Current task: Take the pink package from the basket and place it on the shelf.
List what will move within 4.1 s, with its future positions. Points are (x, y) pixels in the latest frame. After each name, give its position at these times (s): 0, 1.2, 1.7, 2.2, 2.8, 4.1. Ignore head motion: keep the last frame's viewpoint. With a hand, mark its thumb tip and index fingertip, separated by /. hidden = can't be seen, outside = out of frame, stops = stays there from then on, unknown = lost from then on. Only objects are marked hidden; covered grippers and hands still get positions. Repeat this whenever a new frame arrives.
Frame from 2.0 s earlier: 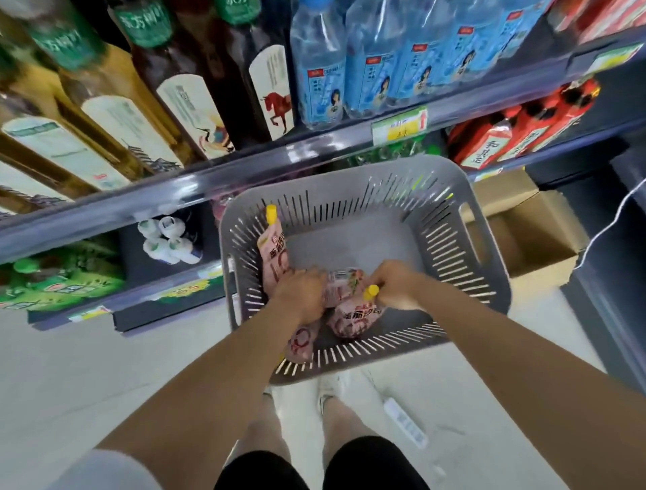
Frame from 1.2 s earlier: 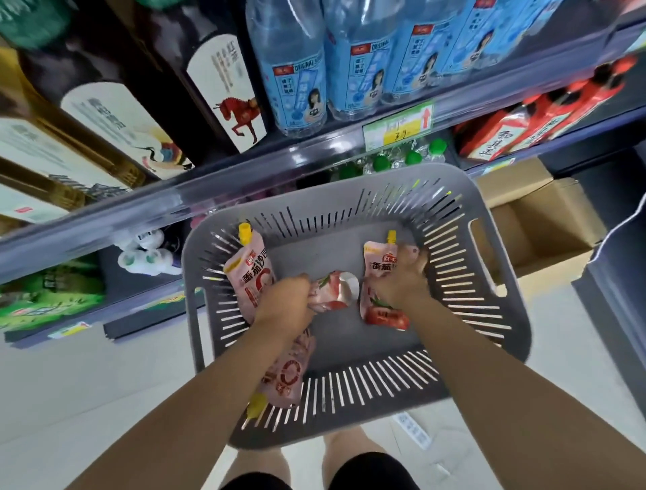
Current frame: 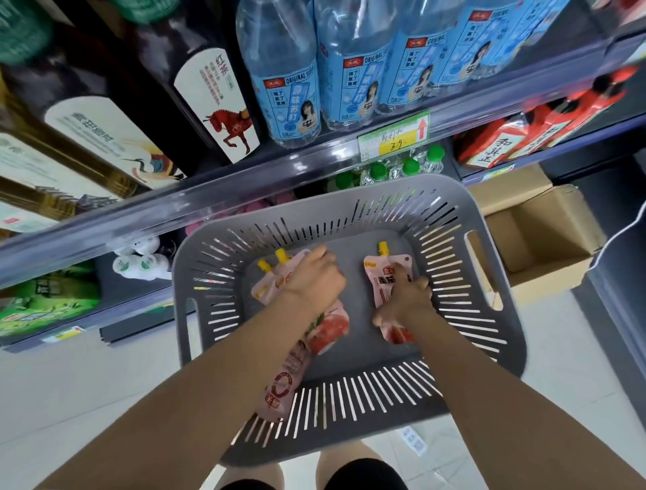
pink ketchup pouch with yellow cap: (392, 295) (389, 291) (394, 290) (396, 295) (382, 315) hidden
pink ketchup pouch with yellow cap: (316, 305) (336, 292) (356, 284) (346, 278) (258, 321) hidden
left hand: (328, 278)/(333, 276) (386, 332)/(328, 269) (383, 332)/(361, 257) (370, 320)/(343, 244) (310, 389)/(254, 249) unknown
right hand: (377, 322)/(398, 264) (368, 300)/(403, 259) (370, 293)/(406, 262) (367, 302)/(414, 254) (338, 323)/(419, 254) unknown

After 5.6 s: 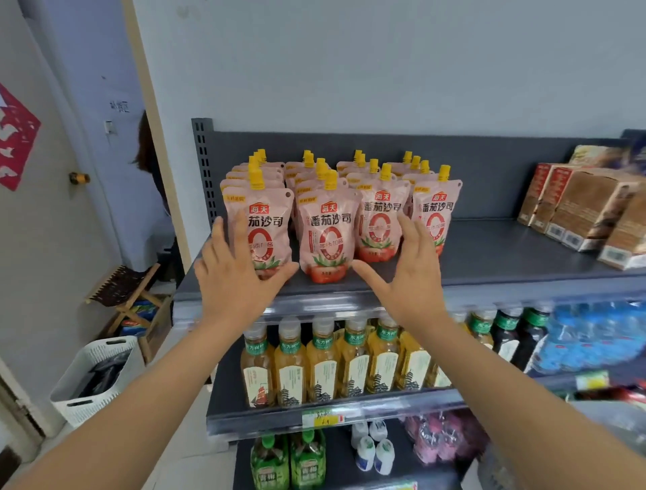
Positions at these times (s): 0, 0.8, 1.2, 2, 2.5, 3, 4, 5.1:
pink ketchup pouch with yellow cap: outside outside outside outside outside outside outside (579, 412)
left hand: (297, 259)/(237, 209) outside/(598, 395) (639, 480)/(585, 425) outside outside outside outside/(542, 475) (588, 457)/(581, 376)
right hand: (357, 257)/(401, 211) outside outside/(591, 470) outside outside outside outside/(622, 486) (604, 458)/outside

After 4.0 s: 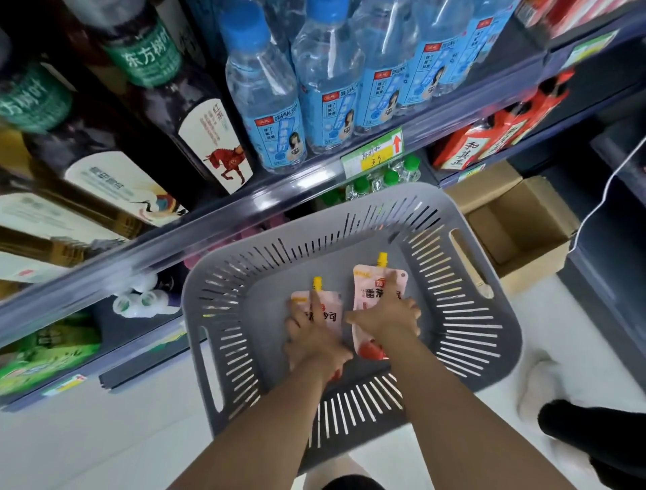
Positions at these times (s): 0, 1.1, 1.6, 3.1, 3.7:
pink ketchup pouch with yellow cap: (376, 308) (292, 378) hidden hidden hidden
pink ketchup pouch with yellow cap: (318, 328) outside hidden hidden hidden
left hand: (354, 349)/(309, 287) (126, 474)/(38, 329) unknown
right hand: (344, 312)/(396, 271) (230, 397)/(322, 294) unknown

